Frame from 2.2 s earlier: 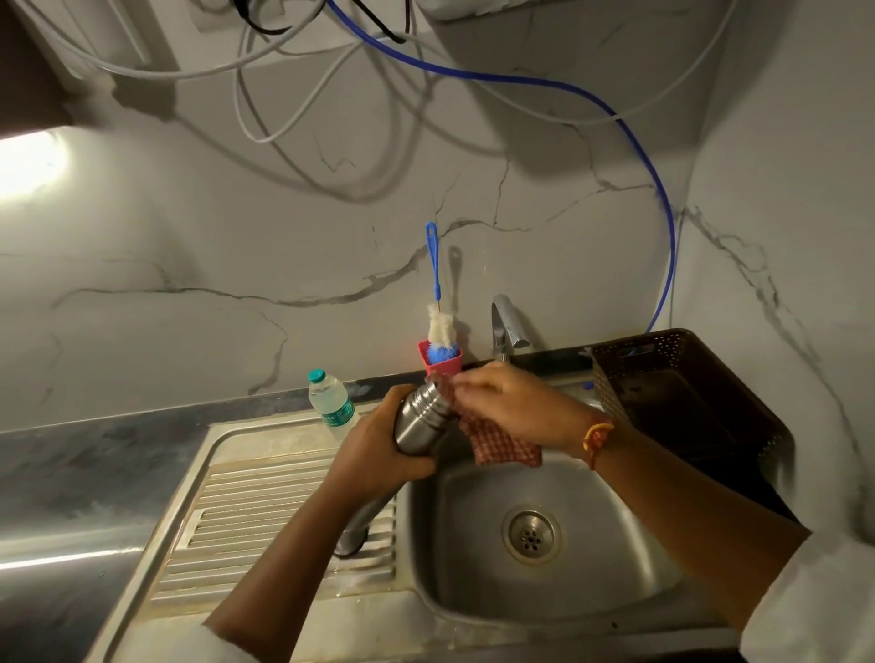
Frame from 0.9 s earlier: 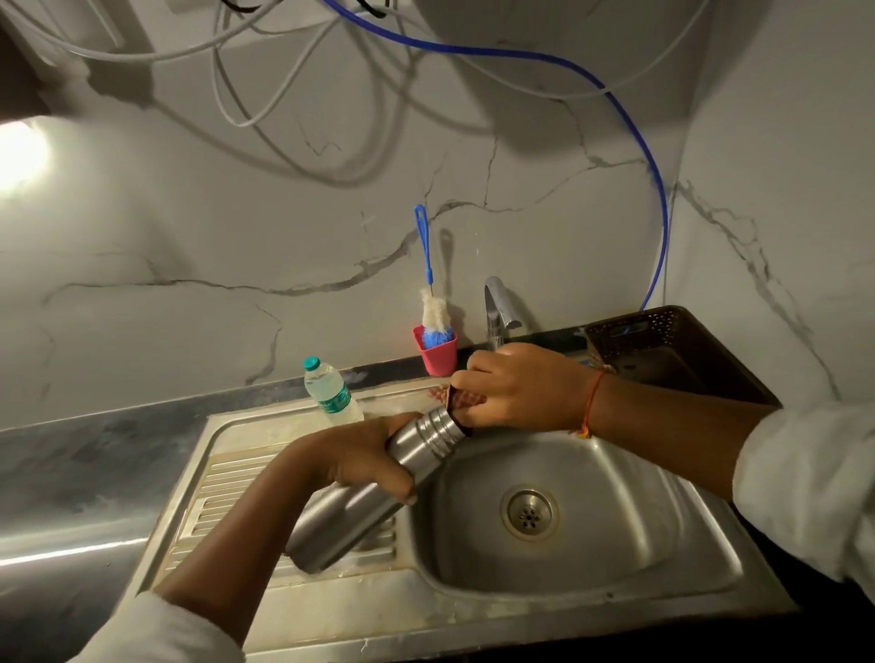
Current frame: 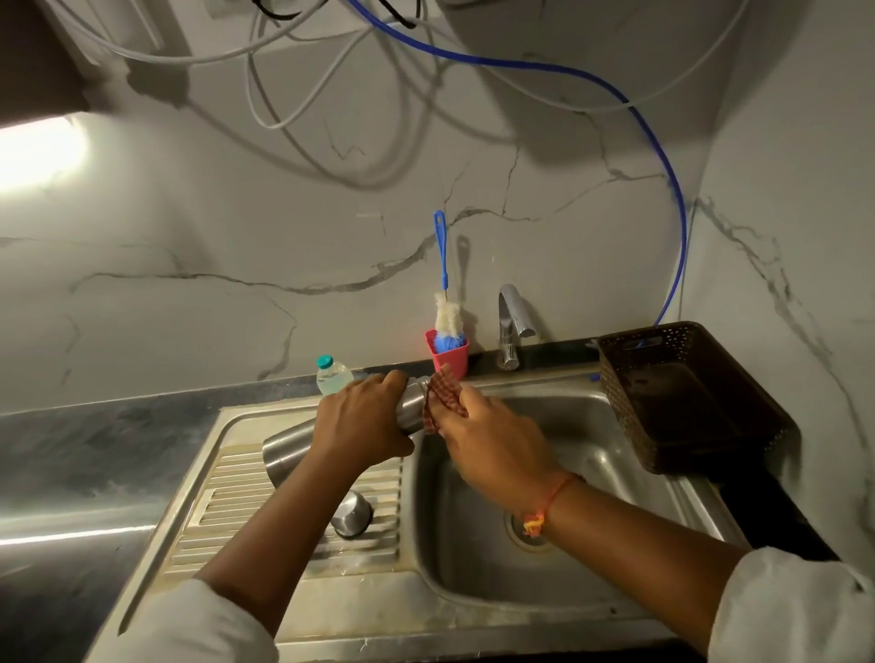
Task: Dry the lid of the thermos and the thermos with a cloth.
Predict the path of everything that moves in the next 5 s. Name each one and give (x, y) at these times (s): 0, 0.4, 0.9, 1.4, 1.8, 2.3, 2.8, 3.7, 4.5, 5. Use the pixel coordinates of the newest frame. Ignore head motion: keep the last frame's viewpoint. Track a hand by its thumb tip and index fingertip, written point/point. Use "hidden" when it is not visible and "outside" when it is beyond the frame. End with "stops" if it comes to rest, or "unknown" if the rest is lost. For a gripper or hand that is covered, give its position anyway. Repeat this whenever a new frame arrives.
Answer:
stainless steel thermos: (344, 431) (340, 430) (367, 433) (362, 411) (364, 404) (347, 428) (337, 423) (354, 428) (362, 412) (350, 441)
red checked cloth: (443, 398) (443, 404) (477, 399) (440, 430) (432, 431) (427, 361) (425, 362) (432, 410) (444, 414) (447, 406)
left hand: (410, 431)/(405, 378) (405, 429)/(404, 377) (416, 423)/(399, 357) (417, 399)/(378, 351) (415, 394)/(382, 350) (417, 404)/(395, 358) (392, 423)/(388, 367) (422, 404)/(373, 364) (418, 402)/(372, 349) (392, 444)/(371, 376)
right hand: (440, 431)/(427, 391) (445, 425)/(428, 389) (450, 355)/(434, 366) (429, 378)/(411, 395) (422, 371)/(410, 384) (417, 394)/(415, 350) (426, 386)/(413, 347) (427, 362)/(402, 377) (425, 363)/(412, 377) (395, 359)/(385, 379)

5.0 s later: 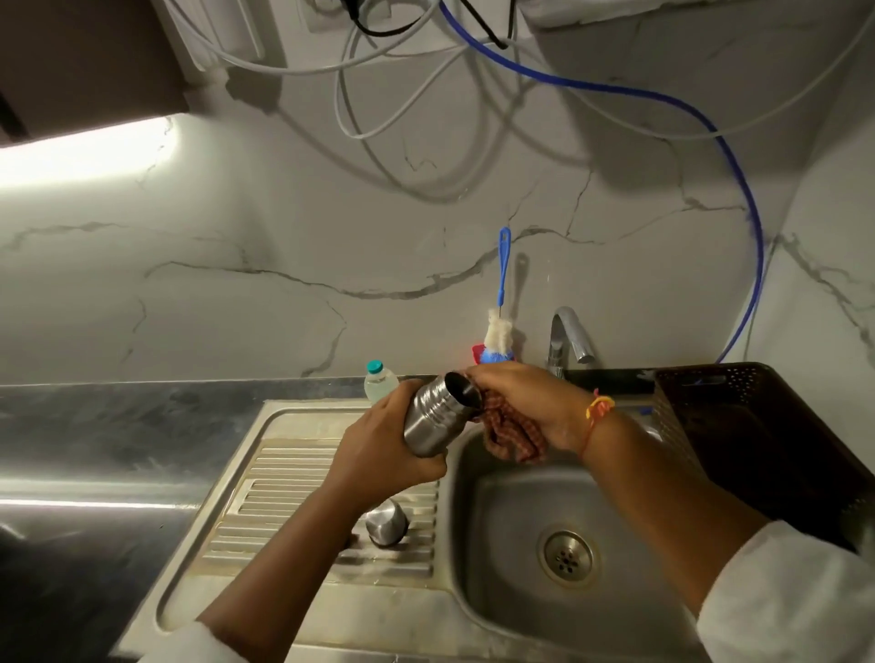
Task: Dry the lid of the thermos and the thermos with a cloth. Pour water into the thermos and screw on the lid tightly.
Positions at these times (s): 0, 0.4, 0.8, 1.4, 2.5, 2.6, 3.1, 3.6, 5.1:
stainless steel thermos: (403, 451) (358, 436) (339, 419) (338, 444) (336, 453) stops
red checked cloth: (510, 428) (414, 402) (406, 380) (416, 482) (540, 462) (582, 458) (747, 424) hidden (712, 457)
clear plastic water bottle: (380, 387) (380, 387) (380, 387) (380, 387) (380, 387) (380, 387) (380, 387) (380, 387) (379, 434)
left hand: (447, 459)/(431, 388) (397, 452)/(402, 397) (360, 422)/(342, 376) (356, 442)/(326, 411) (547, 459)/(525, 447) (599, 458)/(578, 444) (729, 439)/(732, 435) (600, 435)/(587, 414) (380, 486)/(346, 453)
right hand: (461, 374)/(448, 393) (415, 404)/(400, 387) (405, 415)/(408, 383) (405, 462)/(416, 458) (557, 437)/(547, 442) (606, 443)/(603, 438) (777, 431)/(785, 409) (686, 400)/(688, 399) (345, 381)/(379, 370)

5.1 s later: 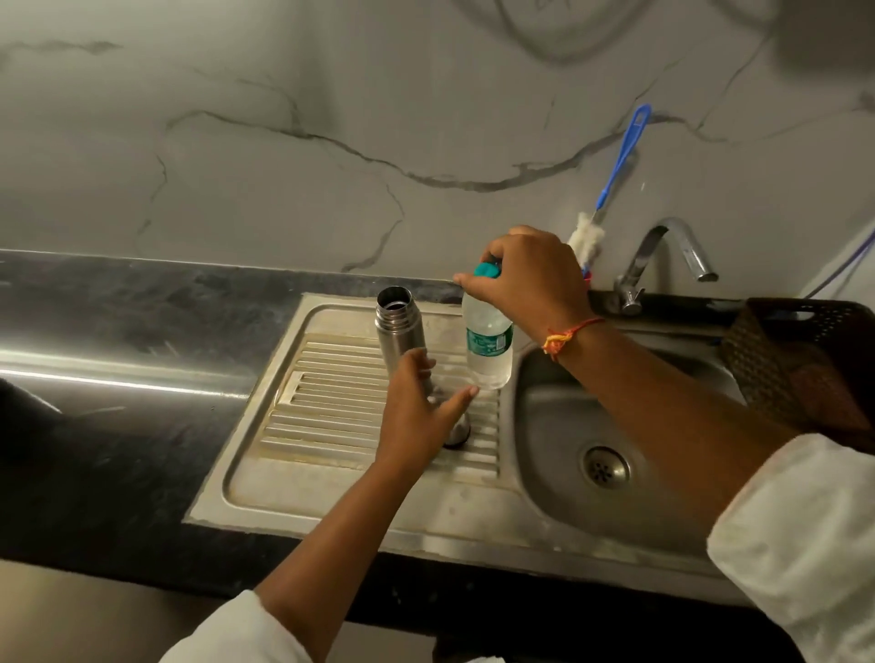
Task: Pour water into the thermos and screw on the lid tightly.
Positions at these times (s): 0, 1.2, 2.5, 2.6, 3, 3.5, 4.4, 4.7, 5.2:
clear plastic water bottle: (488, 335) (349, 375) (351, 335) (351, 334) (352, 328) (347, 316) (338, 305) (336, 304) (331, 302)
teal bottle cap: (487, 272) hidden (435, 320) hidden hidden hidden hidden hidden hidden
left hand: (476, 390)/(432, 353) (370, 399)/(354, 348) (356, 362)/(349, 309) (356, 361)/(350, 308) (353, 358)/(347, 300) (343, 345)/(347, 291) (333, 332)/(343, 274) (329, 331)/(341, 272) (326, 327)/(340, 269)
right hand: (454, 272)/(485, 264) (338, 319)/(371, 339) (410, 314)/(421, 297) (394, 322)/(420, 289) (383, 327)/(410, 295) stops

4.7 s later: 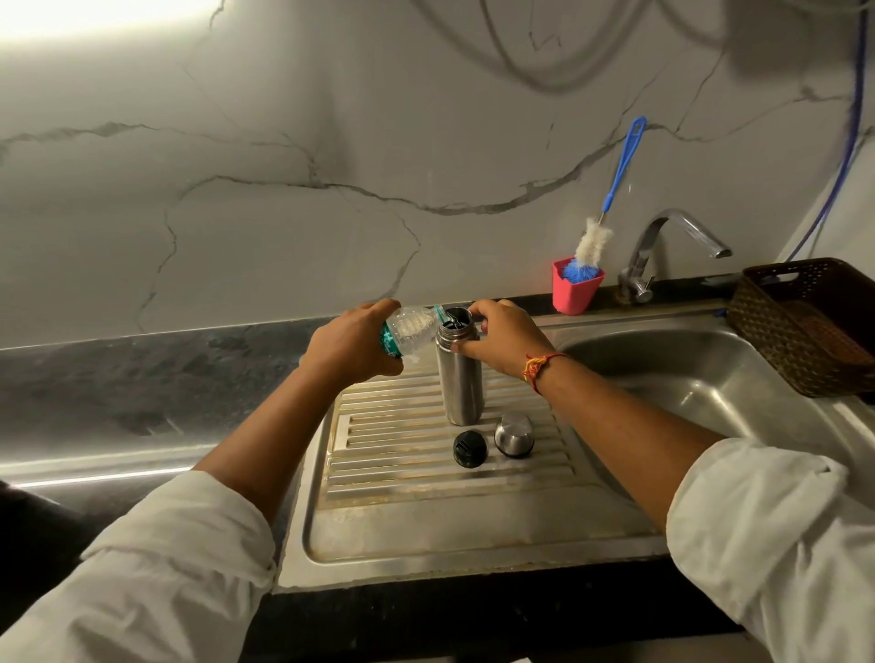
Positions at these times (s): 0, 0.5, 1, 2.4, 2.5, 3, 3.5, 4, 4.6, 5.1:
clear plastic water bottle: (390, 338) (384, 336) (380, 332) (375, 328) (375, 327) (373, 323) (371, 319) (372, 316) (371, 312) (368, 307)
left hand: (398, 362)/(398, 304) (393, 359)/(396, 301) (390, 355)/(394, 297) (387, 351)/(395, 291) (385, 350)/(394, 290) (384, 348)/(394, 285) (382, 340)/(393, 278) (384, 336)/(399, 274) (383, 333)/(400, 270) (381, 327)/(401, 264)

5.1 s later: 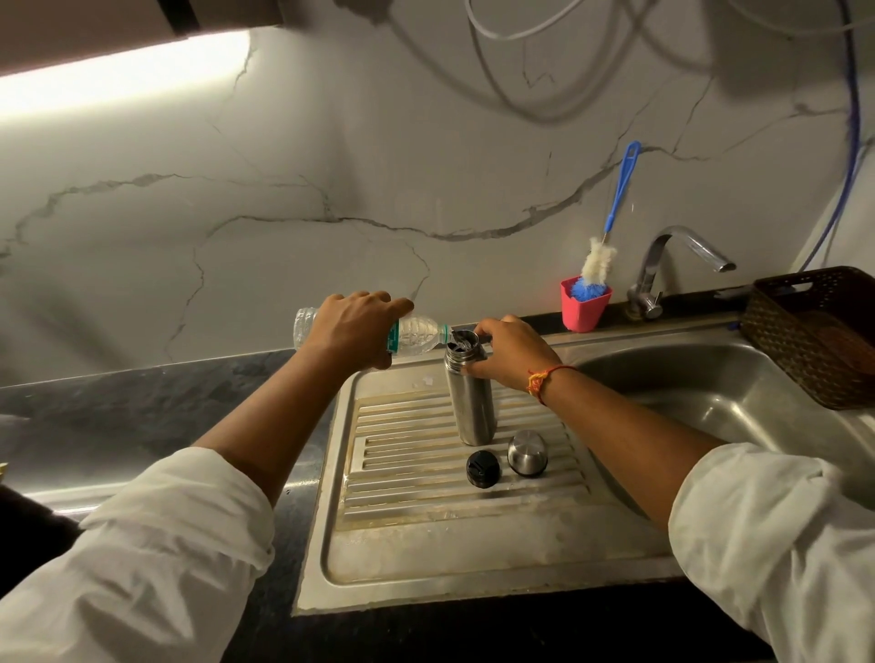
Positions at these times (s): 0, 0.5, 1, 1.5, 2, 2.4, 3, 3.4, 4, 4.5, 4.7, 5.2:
clear plastic water bottle: (379, 332) (378, 325) (384, 314) (394, 306) (393, 325) (456, 372) (608, 420) (637, 422) (614, 381) (551, 312) (526, 303) (506, 295)
teal bottle cap: hidden hidden hidden hidden hidden (530, 340) (630, 358) (667, 360) (644, 338) (562, 271) (533, 267) (509, 259)
left hand: (391, 350)/(409, 290) (391, 341)/(412, 286) (397, 325)/(429, 281) (402, 317)/(443, 280) (407, 337)/(424, 285) (484, 393)/(454, 340) (639, 440)/(599, 393) (663, 443)/(632, 393) (630, 394)/(589, 347) (570, 348)/(528, 309) (509, 321)/(473, 290) (434, 311)/(418, 304)
right hand: (462, 368)/(473, 337) (464, 368)/(475, 338) (462, 368)/(475, 339) (461, 370)/(475, 341) (464, 367)/(483, 335) (528, 329)/(509, 331) (632, 358)/(605, 346) (672, 358)/(647, 348) (620, 317)/(639, 331) (551, 277)/(561, 270) (525, 273)/(534, 267) (502, 266)/(513, 263)

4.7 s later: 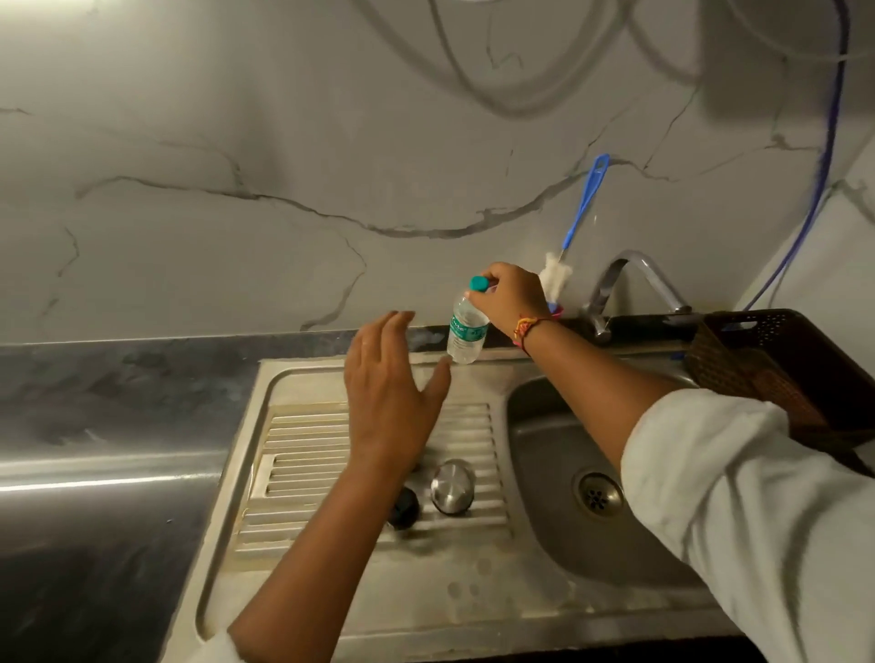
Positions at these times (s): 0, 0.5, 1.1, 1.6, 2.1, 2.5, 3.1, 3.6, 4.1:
clear plastic water bottle: (468, 325) (449, 308) stops
teal bottle cap: (480, 283) (457, 266) stops
black thermos stopper lid: (403, 509) (403, 509) (403, 509) (403, 509) (400, 506) (397, 497) (412, 359) (385, 364) (377, 371)
left hand: (438, 358)/(399, 317) (354, 331)/(339, 319) (350, 343)/(342, 334) (351, 378)/(345, 369) (418, 525)/(391, 484) (414, 520)/(394, 482) (422, 435)/(356, 382) (417, 407)/(382, 379) (418, 407)/(380, 377)
right hand: (470, 289)/(481, 282) (448, 273)/(462, 270) (442, 275)/(470, 258) (444, 320)/(463, 323) (423, 518)/(419, 478) (412, 513)/(402, 476) (401, 375)/(406, 332) (388, 384)/(372, 342) (382, 388)/(376, 356)

